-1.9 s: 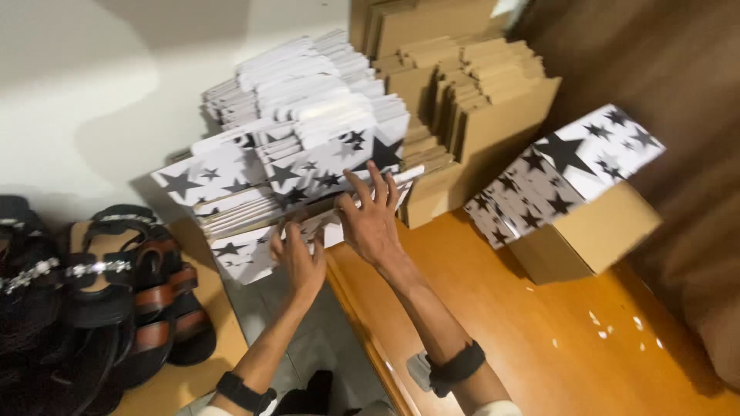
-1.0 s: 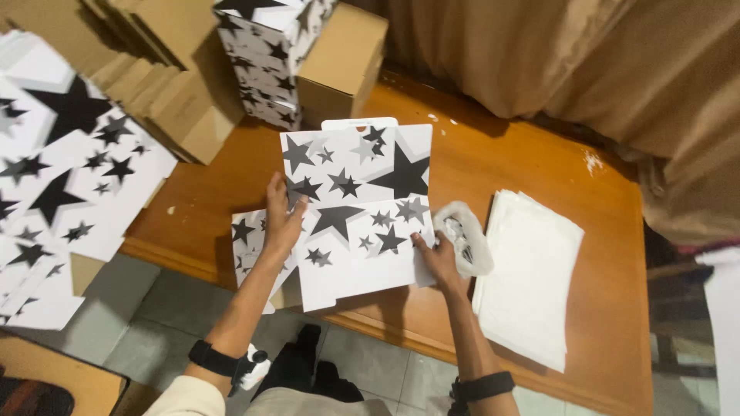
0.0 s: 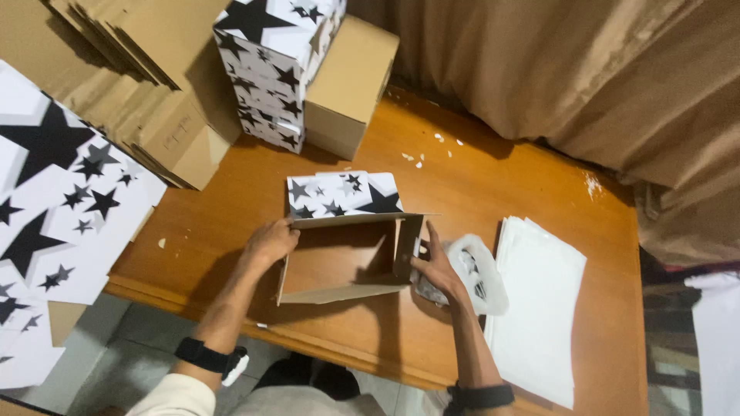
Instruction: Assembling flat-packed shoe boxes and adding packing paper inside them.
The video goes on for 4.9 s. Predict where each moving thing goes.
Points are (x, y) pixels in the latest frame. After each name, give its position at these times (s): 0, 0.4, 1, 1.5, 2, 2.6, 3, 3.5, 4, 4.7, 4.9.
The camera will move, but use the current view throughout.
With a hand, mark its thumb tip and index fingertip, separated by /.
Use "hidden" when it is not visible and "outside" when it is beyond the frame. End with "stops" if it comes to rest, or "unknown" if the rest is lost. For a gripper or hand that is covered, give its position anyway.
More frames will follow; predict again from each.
white shoe box with black stars: (350, 240) (359, 233) (358, 237) (339, 245) (313, 236) (356, 285) (357, 281) (352, 266) (353, 262) stops
left hand: (296, 234)/(293, 224) (293, 203)/(284, 197) (308, 243)/(287, 206) (323, 234)/(331, 204) (318, 244)/(329, 195) (306, 229)/(293, 212) (304, 238)/(304, 228) (318, 229)/(306, 199) (299, 220)/(291, 190) (304, 216)/(301, 186) (320, 225)/(317, 203)
right hand: (411, 260)/(428, 222) (416, 238)/(431, 221) (436, 255)/(437, 224) (413, 236)/(435, 204) (352, 265)/(351, 235) (405, 293)/(413, 274) (411, 276)/(422, 268) (404, 281)/(415, 243) (417, 252)/(426, 218) (410, 254)/(417, 208) (400, 234)/(415, 213)

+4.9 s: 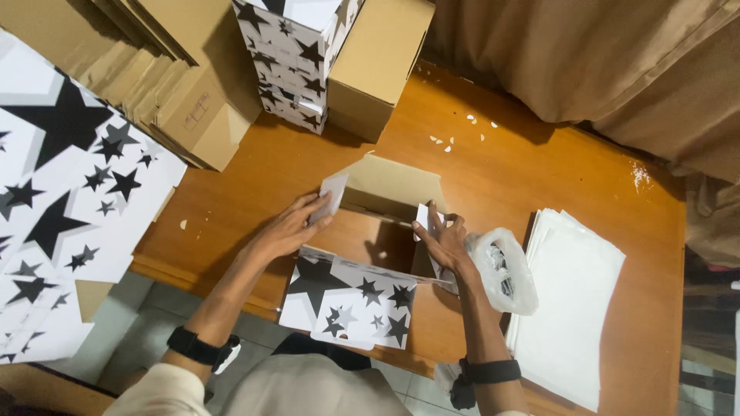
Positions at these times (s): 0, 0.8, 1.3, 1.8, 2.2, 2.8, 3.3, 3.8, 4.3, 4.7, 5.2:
white shoe box with black stars: (364, 252) (359, 261) (359, 263) (356, 262) (352, 257) stops
left hand: (330, 220)/(327, 194) (278, 213)/(266, 190) (301, 211)/(270, 191) (309, 217)/(270, 192) (373, 289)/(369, 249) (367, 285)/(357, 236) (310, 239)/(287, 204) (336, 249)/(324, 213) (310, 221)/(300, 205) (325, 221)/(298, 192) (317, 219)/(288, 194)
right hand: (414, 229)/(433, 205) (436, 263)/(444, 233) (437, 261)/(436, 241) (401, 262)/(444, 232) (387, 271)/(403, 241) (371, 271)/(393, 236) (346, 261)/(365, 231) (335, 255)/(357, 229) (398, 232)/(432, 213) (376, 259)/(388, 237) (368, 254)/(389, 225)

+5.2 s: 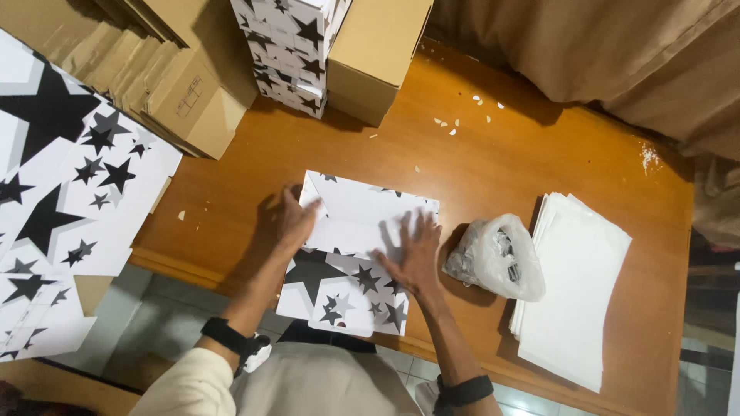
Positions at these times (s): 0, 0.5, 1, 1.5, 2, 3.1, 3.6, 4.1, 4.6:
white shoe box with black stars: (358, 248) (364, 253) (363, 253) (355, 254) (381, 261) (396, 262) (393, 269) stops
white packing paper sheet: (573, 289) (573, 289) (573, 289) (573, 289) (573, 289) (573, 289) (573, 289) (554, 308) (568, 296)
left hand: (323, 213)/(293, 187) (341, 242)/(304, 189) (328, 233)/(334, 212) (307, 210)/(292, 194) (261, 215)/(280, 206) (354, 311)/(336, 289) (468, 383)/(467, 355) (514, 361)/(497, 336) (523, 337)/(506, 336)
right hand: (376, 250)/(397, 220) (390, 249)/(432, 219) (387, 254)/(409, 225) (410, 251)/(440, 236) (503, 286)/(483, 261) (471, 305)/(471, 293) (534, 323)/(535, 318) (567, 371)/(592, 371) (602, 363)/(598, 376)

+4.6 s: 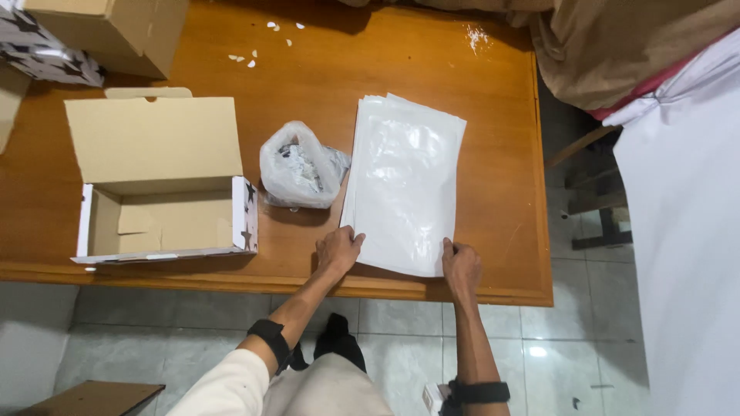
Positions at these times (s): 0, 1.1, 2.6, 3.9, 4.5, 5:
white packing paper sheet: (405, 187) (354, 239) (207, 224) (145, 213) (177, 216) (177, 216)
left hand: (363, 236)/(354, 242) (310, 224)/(308, 215) (183, 237)/(188, 229) (220, 221)/(227, 206) (316, 201)/(320, 184) (301, 223)/(304, 203)
right hand: (445, 241)/(450, 255) (441, 245)/(400, 227) (245, 234)/(239, 214) (266, 205)/(260, 193) (333, 182)/(333, 167) (335, 184)/(335, 173)

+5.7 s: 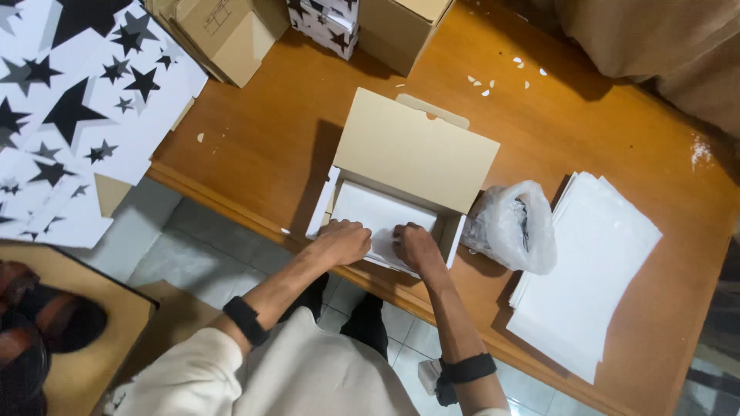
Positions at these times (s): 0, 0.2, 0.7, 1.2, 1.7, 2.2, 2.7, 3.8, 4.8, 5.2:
small silica gel packet: (395, 239) (396, 241) (398, 245) (390, 222) (407, 226) hidden hidden hidden hidden hidden
left hand: (368, 242)/(363, 241) (364, 226)/(358, 197) (369, 204)/(354, 176) (364, 194)/(351, 177) (367, 233)/(374, 214) (369, 233)/(359, 228) (334, 223)/(330, 191) (356, 231)/(353, 228) (355, 178)/(345, 145) (330, 140)/(326, 127)
right hand: (396, 243)/(396, 235) (411, 239)/(425, 223) (390, 249)/(384, 245) (415, 237)/(421, 231) (407, 236)/(409, 228) (398, 241)/(391, 236) (442, 247)/(467, 220) (407, 250)/(413, 248) (456, 209)/(461, 195) (473, 214)/(512, 185)

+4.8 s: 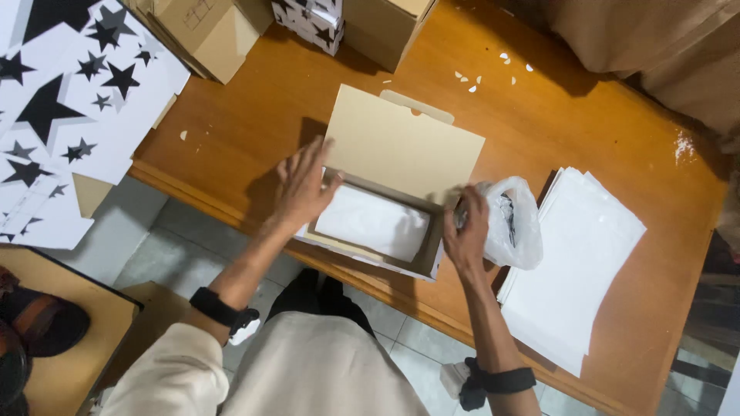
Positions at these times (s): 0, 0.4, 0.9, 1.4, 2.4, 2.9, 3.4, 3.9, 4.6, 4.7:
white shoe box with black stars: (387, 187) (387, 198) (375, 226) (378, 230) (385, 190) (387, 182) (392, 177) (390, 175) (390, 172) (388, 169)
left hand: (343, 181)/(332, 147) (315, 143)/(312, 129) (298, 209)/(301, 188) (303, 206)/(301, 188) (326, 181)/(306, 176) (309, 212)/(300, 214) (313, 221)/(303, 204) (303, 229)/(321, 217) (290, 213)/(301, 209) (292, 212)/(301, 206)
right hand: (445, 209)/(450, 194) (462, 213)/(500, 183) (433, 268)/(460, 234) (433, 253)/(443, 242) (446, 228)/(454, 232) (430, 260)/(436, 269) (424, 259)/(432, 258) (401, 263)/(403, 253) (420, 267)/(419, 260) (411, 266)/(419, 256)

